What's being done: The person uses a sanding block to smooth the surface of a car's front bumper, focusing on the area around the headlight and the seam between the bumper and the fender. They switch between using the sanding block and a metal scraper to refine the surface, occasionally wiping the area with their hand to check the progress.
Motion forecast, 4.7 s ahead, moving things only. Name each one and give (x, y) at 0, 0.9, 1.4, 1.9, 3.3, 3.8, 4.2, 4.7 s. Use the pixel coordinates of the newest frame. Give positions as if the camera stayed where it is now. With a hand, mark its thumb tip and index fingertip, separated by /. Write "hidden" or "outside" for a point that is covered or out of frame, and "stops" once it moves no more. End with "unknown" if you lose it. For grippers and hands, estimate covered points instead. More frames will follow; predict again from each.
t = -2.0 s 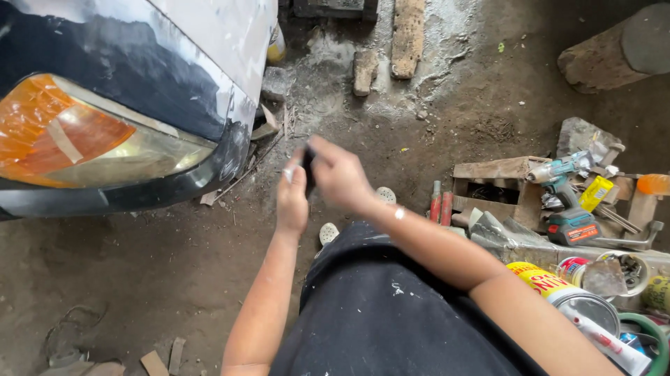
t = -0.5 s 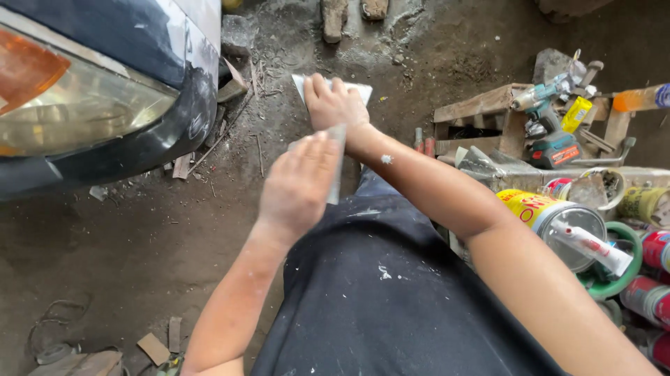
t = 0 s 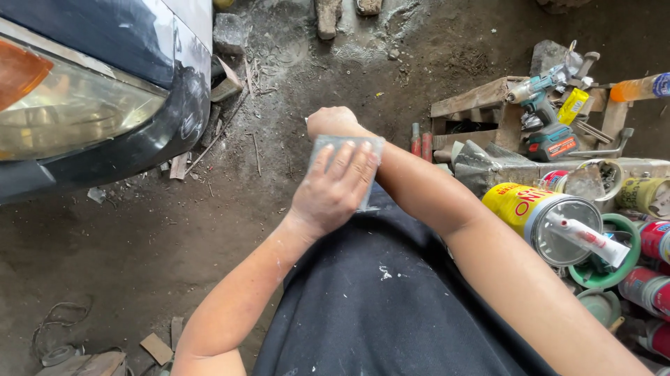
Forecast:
larger flat metal scraper: (345, 162) (284, 139) (283, 151) (285, 146) (296, 125) (311, 143) (294, 141) (298, 94)
smaller flat metal scraper: (308, 121) (299, 124) (313, 116) (293, 122) (318, 169) (339, 176) (331, 93) (311, 80)
left hand: (362, 181)/(370, 151) (280, 140)/(285, 119) (289, 150)/(299, 135) (296, 149)/(299, 126) (283, 127)/(288, 131) (303, 126)/(305, 124) (254, 113)/(270, 128) (336, 159)/(331, 123)
right hand: (322, 143)/(323, 137) (298, 145)/(288, 120) (314, 128)/(307, 106) (318, 144)/(291, 116) (310, 137)/(306, 124) (320, 145)/(319, 145) (347, 95)/(324, 98) (308, 96)/(297, 95)

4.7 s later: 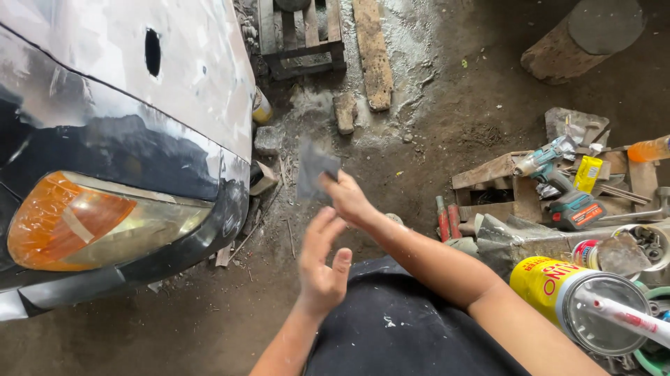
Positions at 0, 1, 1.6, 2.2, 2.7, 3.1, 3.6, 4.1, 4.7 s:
larger flat metal scraper: (310, 180) (255, 218) (259, 250) (264, 256) (258, 241) (264, 235) (249, 241) (253, 242) (289, 269)
smaller flat metal scraper: (320, 167) (294, 243) (268, 255) (278, 228) (262, 298) (262, 262) (260, 284) (262, 255) (306, 203)
left hand: (341, 242)/(335, 209) (242, 259)/(242, 187) (246, 295)/(254, 220) (236, 287)/(256, 221) (215, 264)/(259, 209) (233, 255)/(263, 216) (231, 258)/(252, 217) (223, 263)/(251, 215) (270, 253)/(283, 242)
right hand: (318, 181)/(310, 180) (304, 251)/(304, 232) (277, 267)/(261, 249) (281, 248)/(262, 232) (276, 299)/(249, 277) (265, 272)/(247, 254) (268, 287)/(250, 267) (273, 258)/(257, 241) (304, 223)/(294, 206)

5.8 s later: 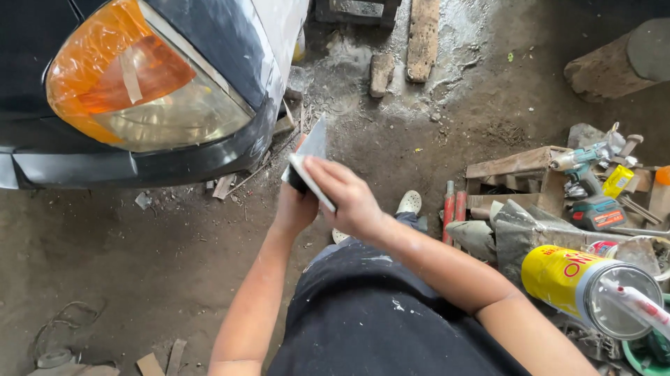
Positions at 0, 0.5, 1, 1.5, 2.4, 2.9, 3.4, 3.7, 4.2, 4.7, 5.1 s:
larger flat metal scraper: (307, 153) (300, 174) (295, 160) (290, 149) (338, 207) (345, 169) (355, 178) (373, 169) (297, 185) (310, 146) (299, 142)
smaller flat metal scraper: (312, 183) (331, 145) (345, 170) (328, 180) (350, 234) hidden hidden hidden (328, 157) (318, 191) (314, 195)
left hand: (318, 177)/(313, 153) (310, 185)/(300, 154) (298, 180)/(295, 146) (295, 175)/(295, 149) (336, 186)/(335, 185) (497, 262)/(514, 252) unknown
right hand: (318, 196)/(302, 168) (337, 161)/(326, 138) (350, 171)/(346, 142) (344, 171)/(335, 162) (343, 210)/(341, 204) (360, 173)/(354, 167) (365, 183)/(359, 180) (382, 174)/(373, 171) (361, 161)/(338, 156) (323, 204)/(317, 178) (323, 180)/(320, 149)

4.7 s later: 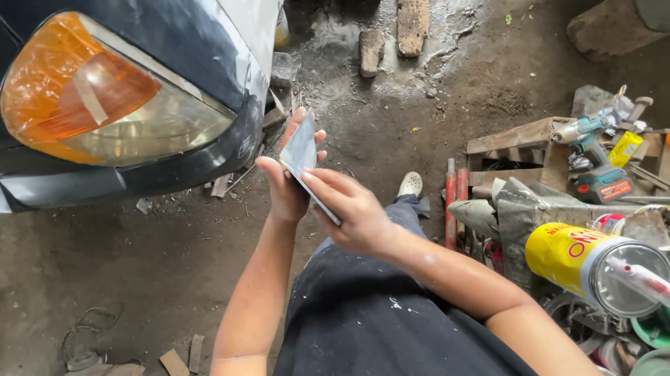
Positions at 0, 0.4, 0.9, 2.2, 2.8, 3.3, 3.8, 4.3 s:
larger flat metal scraper: (299, 148) (288, 145) (307, 206) (279, 156) (306, 184) (280, 172) (336, 195) (368, 202)
smaller flat metal scraper: (312, 193) (307, 199) (351, 167) (297, 195) (344, 155) (336, 192) (336, 215) (373, 154)
left hand: (258, 162)/(299, 112) (280, 167)/(295, 122) (287, 178)/(304, 172) (277, 169)/(292, 139) (306, 182)/(306, 163) (289, 172)/(290, 165) (325, 182)/(323, 173) (301, 181)/(299, 189)
right hand: (318, 207)/(310, 180) (316, 183)/(309, 151) (355, 182)/(337, 151) (304, 186)/(293, 160) (344, 163)/(343, 136) (337, 189)/(331, 179) (336, 209)/(338, 200) (381, 155)/(370, 162)

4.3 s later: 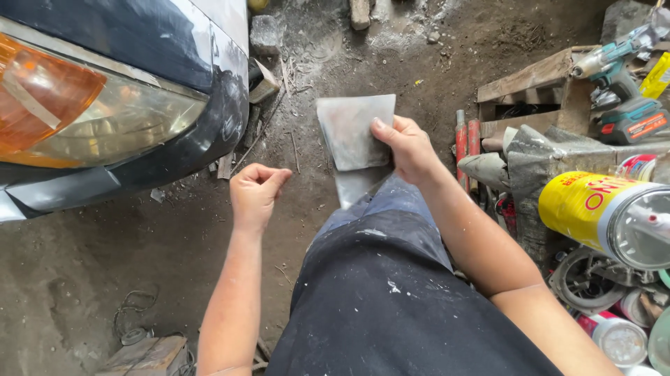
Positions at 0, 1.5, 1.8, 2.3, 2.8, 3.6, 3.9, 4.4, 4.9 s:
larger flat metal scraper: (356, 184) (310, 122) (311, 155) (217, 146) (289, 138) (279, 130) (274, 154) (273, 140) (294, 185)
smaller flat metal scraper: (356, 131) (326, 92) (349, 129) (329, 189) (307, 157) (264, 198) (278, 154) (266, 206) (330, 115)
left hand: (286, 167)/(286, 175) (390, 220)/(393, 185) (296, 148)/(264, 102) (252, 180)/(200, 109) (293, 163)/(282, 107) (293, 162)/(273, 126) (291, 156)/(268, 127) (282, 165)/(263, 130) (286, 189)/(284, 155)
right hand: (364, 132)/(354, 140) (341, 108)/(332, 106) (368, 136)/(351, 128) (343, 184)/(336, 170) (312, 164)/(292, 131) (283, 210)/(250, 188) (283, 182)/(262, 153) (277, 215)/(252, 190) (329, 129)/(323, 109)

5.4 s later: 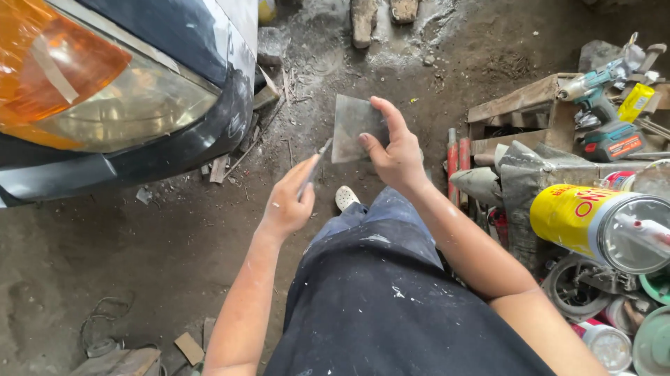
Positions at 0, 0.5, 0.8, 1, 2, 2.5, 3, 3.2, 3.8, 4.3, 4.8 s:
larger flat metal scraper: (313, 170) (339, 170) (343, 193) (356, 175) hidden hidden hidden hidden (441, 184) (530, 193) (515, 182)
smaller flat metal scraper: (358, 129) (360, 195) (367, 200) (373, 204) hidden hidden (538, 271) (462, 202) (494, 198) (529, 193) (522, 217)
left hand: (309, 184)/(315, 155) (284, 160)/(292, 159) (349, 177)/(347, 169) (321, 179)/(322, 179) (338, 338)/(343, 341) unknown
right hand: (357, 146)/(363, 113) (356, 174)/(349, 167) (347, 194)/(346, 189) (378, 168)/(375, 167) unknown

